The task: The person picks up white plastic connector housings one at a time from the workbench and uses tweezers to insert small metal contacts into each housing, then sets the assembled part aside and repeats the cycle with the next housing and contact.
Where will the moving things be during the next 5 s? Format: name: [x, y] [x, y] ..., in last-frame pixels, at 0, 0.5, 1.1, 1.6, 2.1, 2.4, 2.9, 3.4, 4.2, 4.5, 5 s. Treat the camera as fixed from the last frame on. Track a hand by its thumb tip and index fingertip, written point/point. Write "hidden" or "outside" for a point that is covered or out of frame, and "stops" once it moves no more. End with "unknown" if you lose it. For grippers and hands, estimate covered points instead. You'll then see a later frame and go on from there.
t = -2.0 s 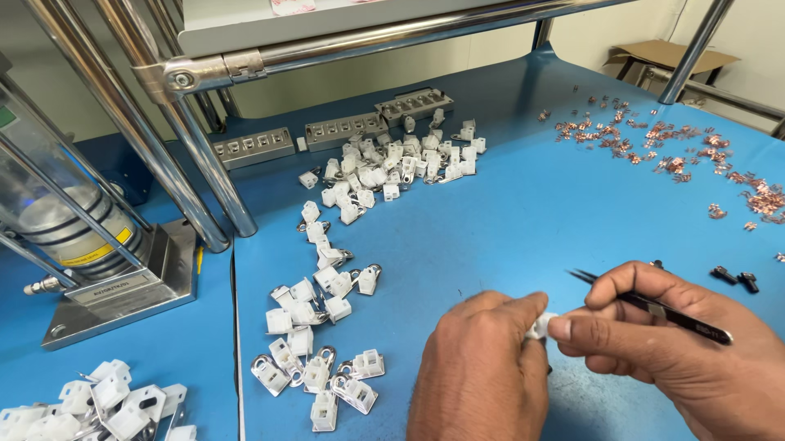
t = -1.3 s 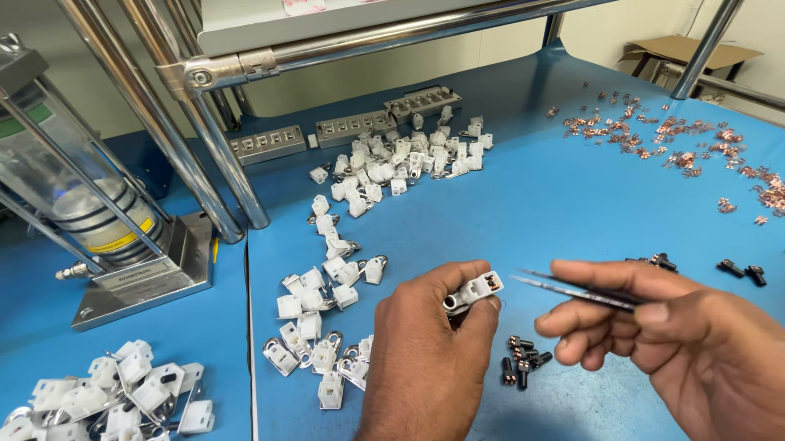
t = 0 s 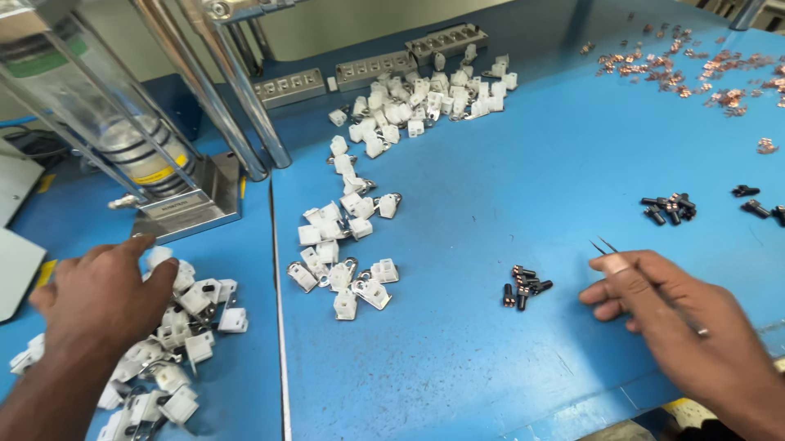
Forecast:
black ESD tweezers: [650, 289] [625, 293] [595, 288] [599, 277] [583, 274] [612, 235] [573, 246] [588, 258] [527, 313] [515, 322] [638, 315]
white connector housing: [388, 205] [391, 202] [484, 357] [468, 311] [487, 323] [451, 300] [435, 291] [403, 276] [395, 339] [199, 240] [211, 242]
black pin with copper contact: hidden hidden [538, 290] [513, 294] [502, 316] [461, 293] [447, 285] [417, 270] hidden hidden hidden
left hand: [176, 259]/[149, 234] [392, 213]/[375, 209] [502, 363]/[491, 358] [478, 323]/[497, 301] [496, 346]/[518, 332] [462, 314]/[486, 303] [449, 309]/[461, 286] [419, 293]/[436, 272] [414, 358]/[428, 334] [219, 268]/[210, 251] [394, 282]/[383, 263]
right hand: [613, 260]/[598, 268] [573, 300]/[577, 281] [537, 305]/[549, 280] [555, 280]/[546, 264] [528, 290]/[531, 268] [614, 216]/[567, 213] [548, 229]/[512, 232] [548, 245]/[512, 250] [471, 292]/[453, 314] [476, 266]/[464, 338] [573, 312]/[610, 321]

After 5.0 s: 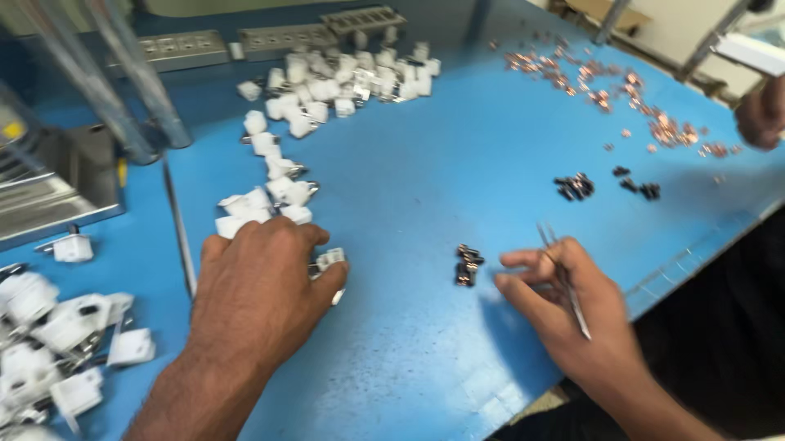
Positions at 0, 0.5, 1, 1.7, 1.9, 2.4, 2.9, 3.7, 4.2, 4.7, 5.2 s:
black ESD tweezers: [564, 282] [507, 249] [473, 227] [508, 216] [509, 219] [605, 189] [579, 249] [595, 266] [626, 213] [497, 205] [513, 249]
white connector housing: [330, 258] [385, 225] [421, 322] [436, 320] [441, 317] [433, 309] [404, 299] [479, 253] [407, 211] [360, 235] [355, 250]
black pin with copper contact: hidden hidden hidden hidden hidden [538, 211] [512, 252] [527, 264] [488, 194] [424, 217] [374, 235]
left hand: [337, 275]/[321, 255] [399, 235]/[372, 238] [433, 324]/[403, 333] [459, 322]/[440, 313] [468, 313]/[448, 303] [467, 307]/[435, 298] [430, 298]/[408, 297] [496, 264]/[469, 230] [431, 239]/[419, 191] [398, 251]/[392, 203] [386, 269]/[373, 228]
right hand: [511, 286]/[542, 290] [460, 251]/[491, 256] [436, 240]/[463, 234] [474, 245]/[497, 235] [476, 250]/[499, 230] [551, 197]/[579, 192] [532, 251]/[546, 245] [548, 262]/[562, 259] [544, 191]/[560, 191] [427, 205]/[445, 208] [479, 223]/[431, 219]

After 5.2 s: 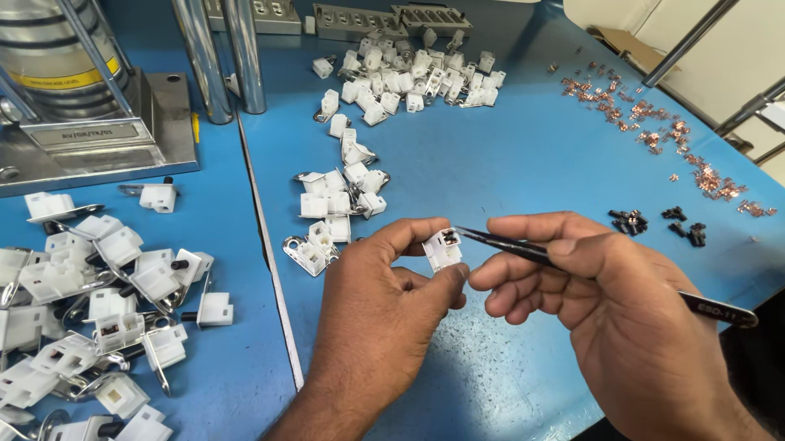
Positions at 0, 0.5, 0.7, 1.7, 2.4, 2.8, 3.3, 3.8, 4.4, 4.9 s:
black ESD tweezers: [601, 274] [565, 272] [562, 294] [611, 279] [638, 218] [605, 244] [599, 268] [591, 271] [599, 276] [590, 268]
white connector housing: [443, 249] [427, 260] [424, 275] hidden hidden hidden hidden hidden hidden hidden
white connector housing: hidden hidden hidden [414, 263] [485, 256] [475, 260] [432, 249] [431, 259] [429, 257] [433, 264]
black pin with copper contact: [449, 236] [434, 249] hidden hidden hidden hidden hidden hidden hidden hidden
black pin with copper contact: hidden hidden hidden [540, 285] [530, 219] [489, 253] [446, 243] [448, 257] [445, 255] hidden
left hand: [463, 272]/[443, 229] [438, 287]/[426, 244] [435, 296]/[444, 240] [415, 281]/[403, 260] [506, 273]/[501, 262] [493, 280]/[487, 268] [450, 264]/[434, 248] [439, 279]/[432, 259] [445, 277]/[444, 258] [462, 279]/[456, 263]
right hand: [574, 244]/[509, 230] [530, 252]/[475, 248] [514, 263]/[455, 265] [568, 294]/[588, 288] [568, 230]/[595, 212] [555, 234]/[558, 237] [586, 268]/[516, 240] [560, 269]/[499, 256] [562, 272]/[500, 257] [559, 258]/[502, 257]

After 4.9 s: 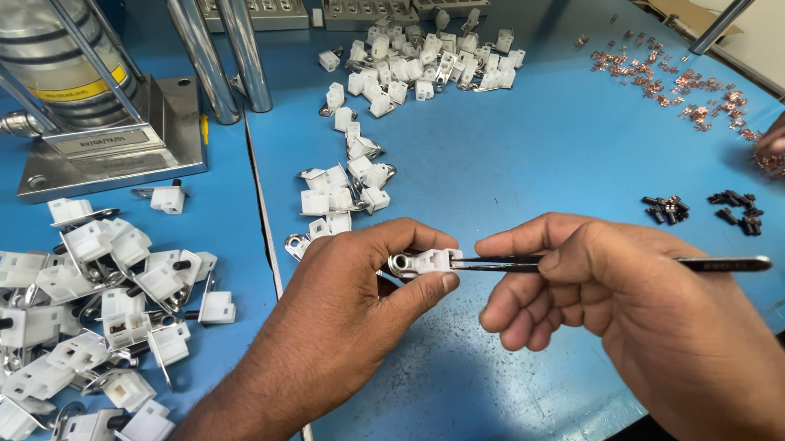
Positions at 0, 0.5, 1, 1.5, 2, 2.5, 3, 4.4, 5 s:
black ESD tweezers: [610, 263] [595, 262] [702, 237] [610, 275] [637, 262] [638, 245] [610, 295] [613, 283] [562, 258]
white connector housing: [433, 261] [251, 220] hidden hidden hidden hidden hidden hidden hidden
white connector housing: [307, 254] [307, 254] [307, 254] [374, 267] [481, 305] [463, 288] [444, 273] [155, 227] [155, 227]
white connector housing: [323, 239] [323, 239] [323, 239] [323, 239] [323, 239] [323, 239] [323, 239] [325, 233] [441, 274]
black pin with copper contact: hidden hidden [547, 285] [544, 281] [531, 280] [470, 275] [451, 260] hidden hidden
black pin with copper contact: hidden hidden [533, 283] [533, 283] [533, 283] [533, 283] [533, 283] [533, 283] [470, 278]
left hand: [463, 278]/[460, 259] [256, 258]/[252, 215] [319, 286]/[290, 254] [410, 269]/[390, 271] [502, 332]/[498, 301] [491, 312]/[478, 276] [463, 295]/[448, 266] [337, 253]/[318, 224] [438, 298]/[439, 263]
right hand: [573, 253]/[513, 252] [608, 200]/[506, 256] [624, 232]/[654, 229] [566, 294]/[589, 285] [565, 288]/[592, 268] [613, 212]/[564, 238] [574, 271]/[509, 264] [554, 306]/[587, 299] [499, 274]/[532, 270]

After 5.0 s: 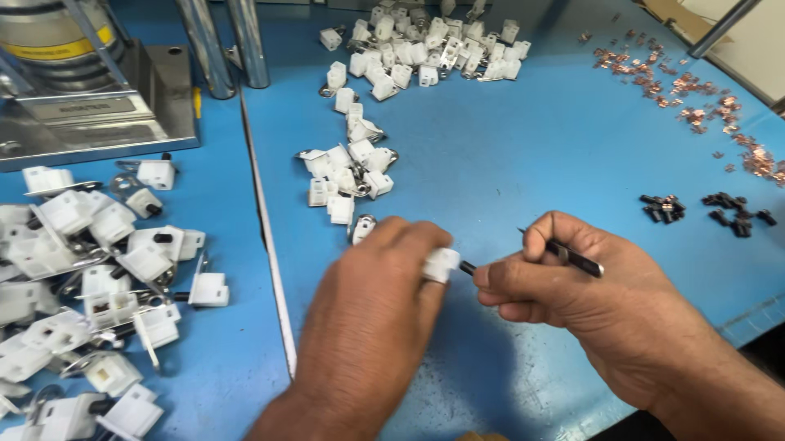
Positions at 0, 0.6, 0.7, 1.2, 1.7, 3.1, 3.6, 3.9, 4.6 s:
black ESD tweezers: [563, 251] [591, 283] [605, 290] [579, 293] [598, 290] [574, 263] [592, 230] [598, 235] [579, 259]
white connector housing: [440, 263] [435, 271] [427, 268] [430, 271] [434, 270] [414, 263] [419, 228] [416, 238] [426, 266]
black pin with copper contact: [469, 268] [444, 259] [437, 253] [444, 259] [447, 259] [423, 251] [427, 214] [427, 225] [434, 254]
left hand: [437, 287]/[438, 252] [461, 289]/[445, 262] [449, 283]/[430, 262] [450, 285]/[435, 267] [452, 286]/[436, 258] [437, 278]/[420, 237] [447, 248]/[426, 217] [449, 257]/[431, 218] [451, 289]/[440, 253]
right hand: [499, 265]/[531, 263] [597, 252]/[529, 257] [597, 265]/[526, 246] [564, 275]/[491, 263] [561, 271]/[510, 266] [532, 238]/[486, 245] [538, 211]/[501, 220] [535, 220]/[502, 227] [518, 242]/[491, 262]

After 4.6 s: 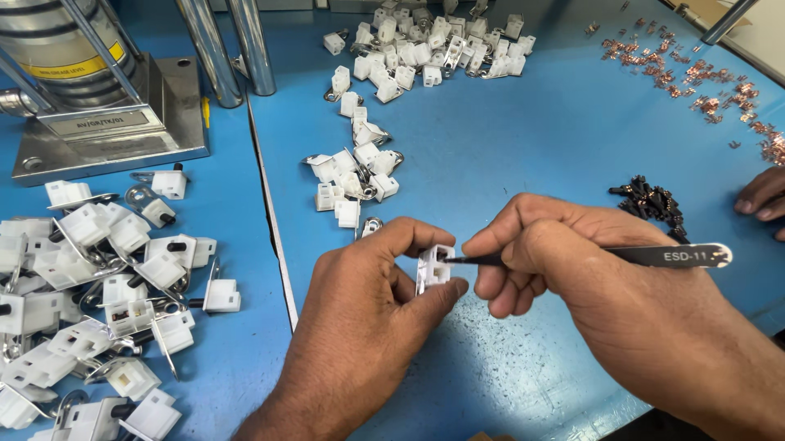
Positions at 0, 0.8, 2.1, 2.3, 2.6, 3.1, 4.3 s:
black ESD tweezers: [589, 257] [560, 276] [645, 207] [615, 240] [643, 229] [594, 240] [630, 234]
white connector housing: [434, 267] [100, 176] hidden hidden hidden hidden hidden
white connector housing: [370, 236] [370, 236] hidden hidden hidden hidden [257, 265]
white connector housing: hidden [370, 278] [400, 239] [397, 237] [389, 231] hidden hidden
black pin with copper contact: hidden hidden [583, 196] [554, 226] [549, 228] [535, 233] [569, 210]
left hand: [460, 290]/[448, 253] [156, 198]/[108, 153] [431, 251]/[387, 183] [420, 248]/[386, 186] [409, 240]/[370, 183] [404, 242]/[342, 184] [234, 237]/[237, 213]
right hand: [526, 241]/[500, 262] [513, 241]/[497, 271] [611, 195]/[605, 202] [580, 232]/[579, 240] [615, 209]/[602, 221] [547, 252]/[566, 241] [580, 223]/[604, 219]

